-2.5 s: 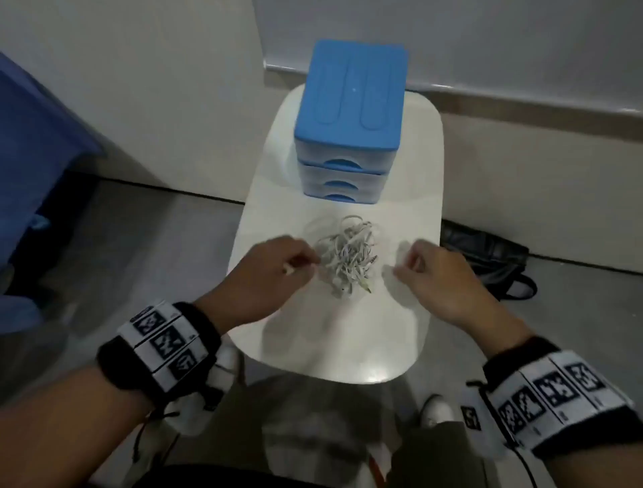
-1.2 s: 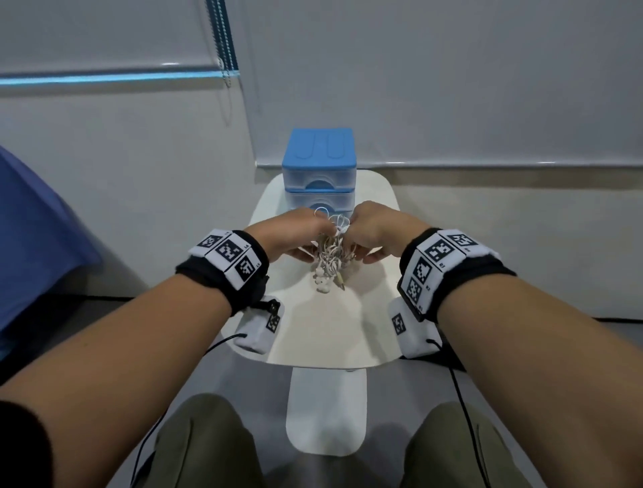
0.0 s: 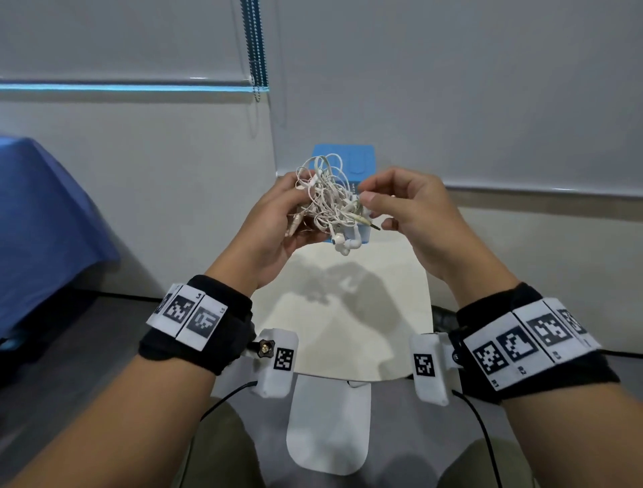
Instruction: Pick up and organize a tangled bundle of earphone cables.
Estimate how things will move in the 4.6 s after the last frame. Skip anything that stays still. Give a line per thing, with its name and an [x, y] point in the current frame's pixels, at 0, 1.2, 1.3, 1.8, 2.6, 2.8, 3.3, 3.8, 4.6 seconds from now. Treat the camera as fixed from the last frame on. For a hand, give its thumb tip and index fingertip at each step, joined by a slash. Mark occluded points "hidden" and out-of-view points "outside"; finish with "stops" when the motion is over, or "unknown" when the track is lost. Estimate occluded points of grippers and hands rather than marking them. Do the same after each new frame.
tangled bundle of white earphones: [329, 201] [324, 210] [323, 211] [333, 201] [350, 207] [348, 210] [348, 224] [328, 246] [340, 282]
left hand: [313, 193]/[327, 181] [327, 191]/[336, 201] [329, 190]/[335, 200] [332, 222]/[315, 170] [346, 200]/[340, 200] [345, 202]/[336, 204] [355, 200]/[353, 196] [340, 215]/[329, 215] [339, 251]/[335, 253]
right hand: [362, 200]/[363, 193] [345, 227]/[354, 229] [345, 227]/[353, 229] [363, 212]/[368, 222] [370, 199]/[370, 212] [363, 204]/[367, 214] [366, 209]/[370, 213] [355, 198]/[359, 195] [339, 241]/[340, 246]

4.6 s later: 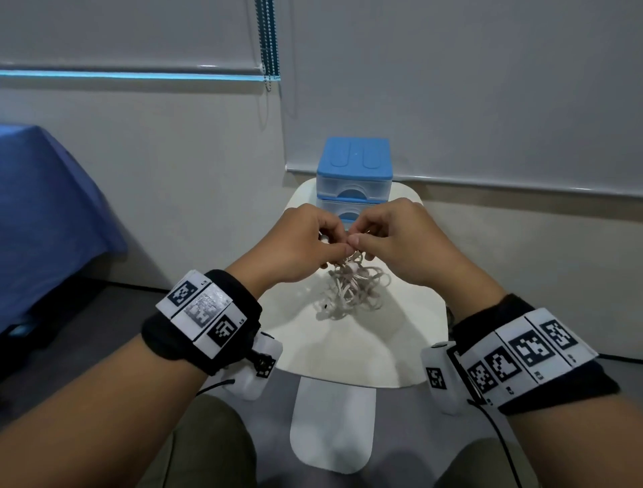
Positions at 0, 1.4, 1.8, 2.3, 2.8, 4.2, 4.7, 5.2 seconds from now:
tangled bundle of white earphones: [352, 284] [382, 249] [367, 293] [367, 296] [351, 306] [346, 309] [351, 308] [364, 311]
left hand: [351, 251]/[346, 253] [371, 243]/[368, 233] [358, 267]/[358, 270] [361, 272]/[353, 273] [348, 281]/[350, 278] [349, 279]/[356, 269] [347, 273]/[354, 250] [363, 308]/[352, 296]
right hand: [351, 240]/[352, 246] [375, 221]/[368, 218] [384, 246]/[372, 244] [377, 269]/[376, 273] [364, 278]/[365, 283] [363, 275]/[360, 277] [373, 253]/[372, 262] [393, 266]/[374, 272]

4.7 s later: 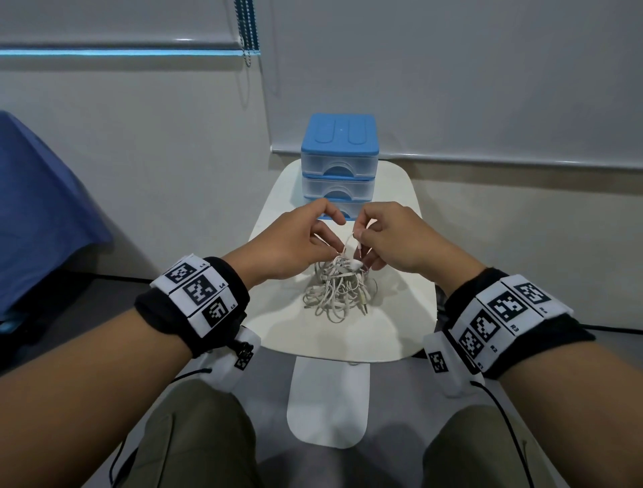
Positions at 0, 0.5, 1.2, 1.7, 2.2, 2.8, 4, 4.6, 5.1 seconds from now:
tangled bundle of white earphones: [340, 287] [353, 289] [349, 291] [338, 285] [342, 284] [346, 277] [340, 280] [337, 282] [335, 287]
left hand: [335, 252]/[341, 228] [352, 285]/[340, 274] [342, 275]/[343, 272] [342, 253]/[337, 254] [342, 262]/[338, 264] [333, 267]/[342, 248] [338, 244]/[337, 246] [341, 246]/[333, 250] [346, 250]/[337, 256]
right hand: [360, 231]/[360, 240] [381, 242]/[362, 249] [365, 268]/[366, 272] [351, 253]/[351, 257] [352, 239]/[353, 242] [385, 216]/[384, 223] [346, 248]/[348, 253] [351, 252]/[349, 260] [350, 255]/[352, 259]

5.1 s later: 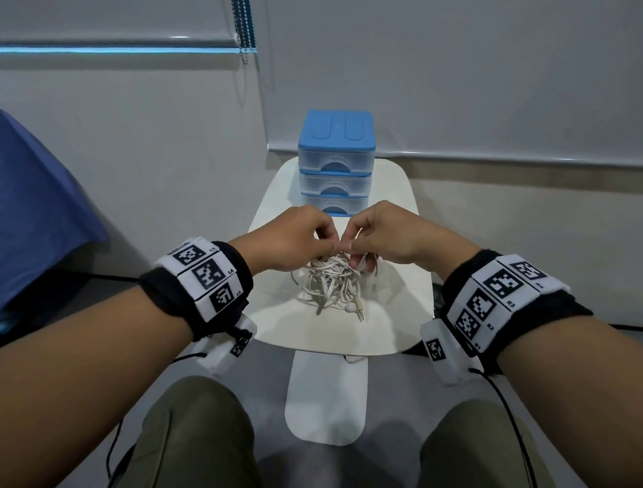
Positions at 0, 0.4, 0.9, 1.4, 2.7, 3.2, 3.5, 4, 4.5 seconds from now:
tangled bundle of white earphones: [333, 281] [334, 275] [331, 283] [331, 273] [337, 281] [342, 284] [347, 289] [357, 302] [358, 304]
left hand: [344, 244]/[334, 250] [337, 233]/[331, 244] [331, 253]/[330, 257] [336, 227]/[334, 233] [320, 258]/[328, 260] [321, 254]/[328, 249] [322, 266]/[327, 260] [348, 287]/[336, 287] [347, 295]/[356, 289]
right hand: [347, 249]/[349, 253] [349, 244]/[349, 246] [345, 251]/[345, 256] [344, 247]/[345, 249] [373, 208]/[373, 221] [338, 248]/[352, 259] [360, 255]/[353, 264] [364, 276]/[369, 279] [371, 293]/[369, 287]

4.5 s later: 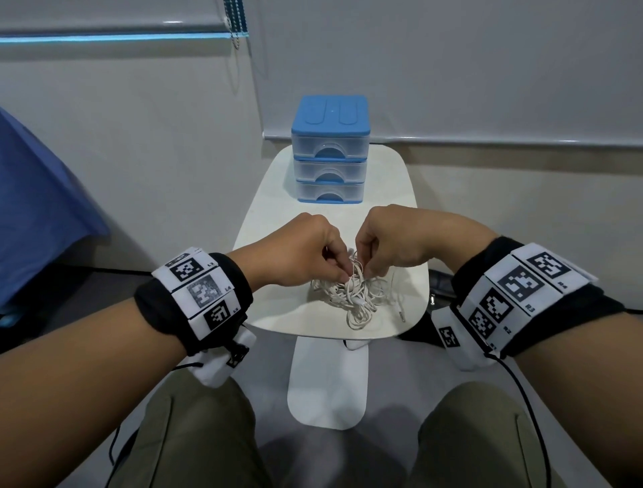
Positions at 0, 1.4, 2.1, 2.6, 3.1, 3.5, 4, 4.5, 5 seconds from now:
tangled bundle of white earphones: [354, 289] [343, 280] [339, 279] [337, 278] [339, 281] [337, 280] [340, 283] [343, 267] [341, 266]
left hand: [342, 280]/[351, 274] [345, 263]/[340, 263] [342, 257]/[336, 262] [329, 256]/[331, 252] [336, 266]/[335, 264] [331, 255]/[330, 259] [327, 259]/[328, 263] [329, 242]/[333, 245] [331, 238]/[330, 240]
right hand: [366, 278]/[364, 272] [364, 263]/[365, 264] [361, 265]/[357, 262] [352, 262]/[353, 259] [351, 264]/[352, 261] [352, 264]/[353, 262] [349, 266]/[349, 263] [359, 245]/[355, 240] [359, 248]/[358, 245]

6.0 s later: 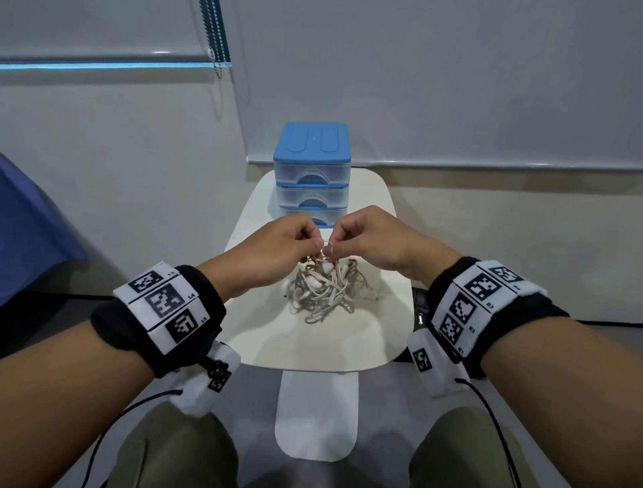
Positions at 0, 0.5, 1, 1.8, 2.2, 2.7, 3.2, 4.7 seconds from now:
tangled bundle of white earphones: [325, 284] [326, 277] [311, 298] [303, 292] [307, 296] [312, 299] [312, 308] [315, 312]
left hand: [324, 241]/[319, 249] [335, 247]/[331, 250] [326, 265]/[305, 268] [312, 253]/[304, 262] [318, 243]/[316, 254] [308, 282]/[308, 279] [306, 277]/[311, 287] [313, 288]/[319, 286]
right hand: [326, 255]/[334, 256] [321, 216]/[331, 222] [314, 223]/[325, 229] [371, 241]/[377, 250] [317, 251]/[322, 252] [354, 281]/[357, 291] [334, 292]/[337, 295] [334, 299]/[339, 298]

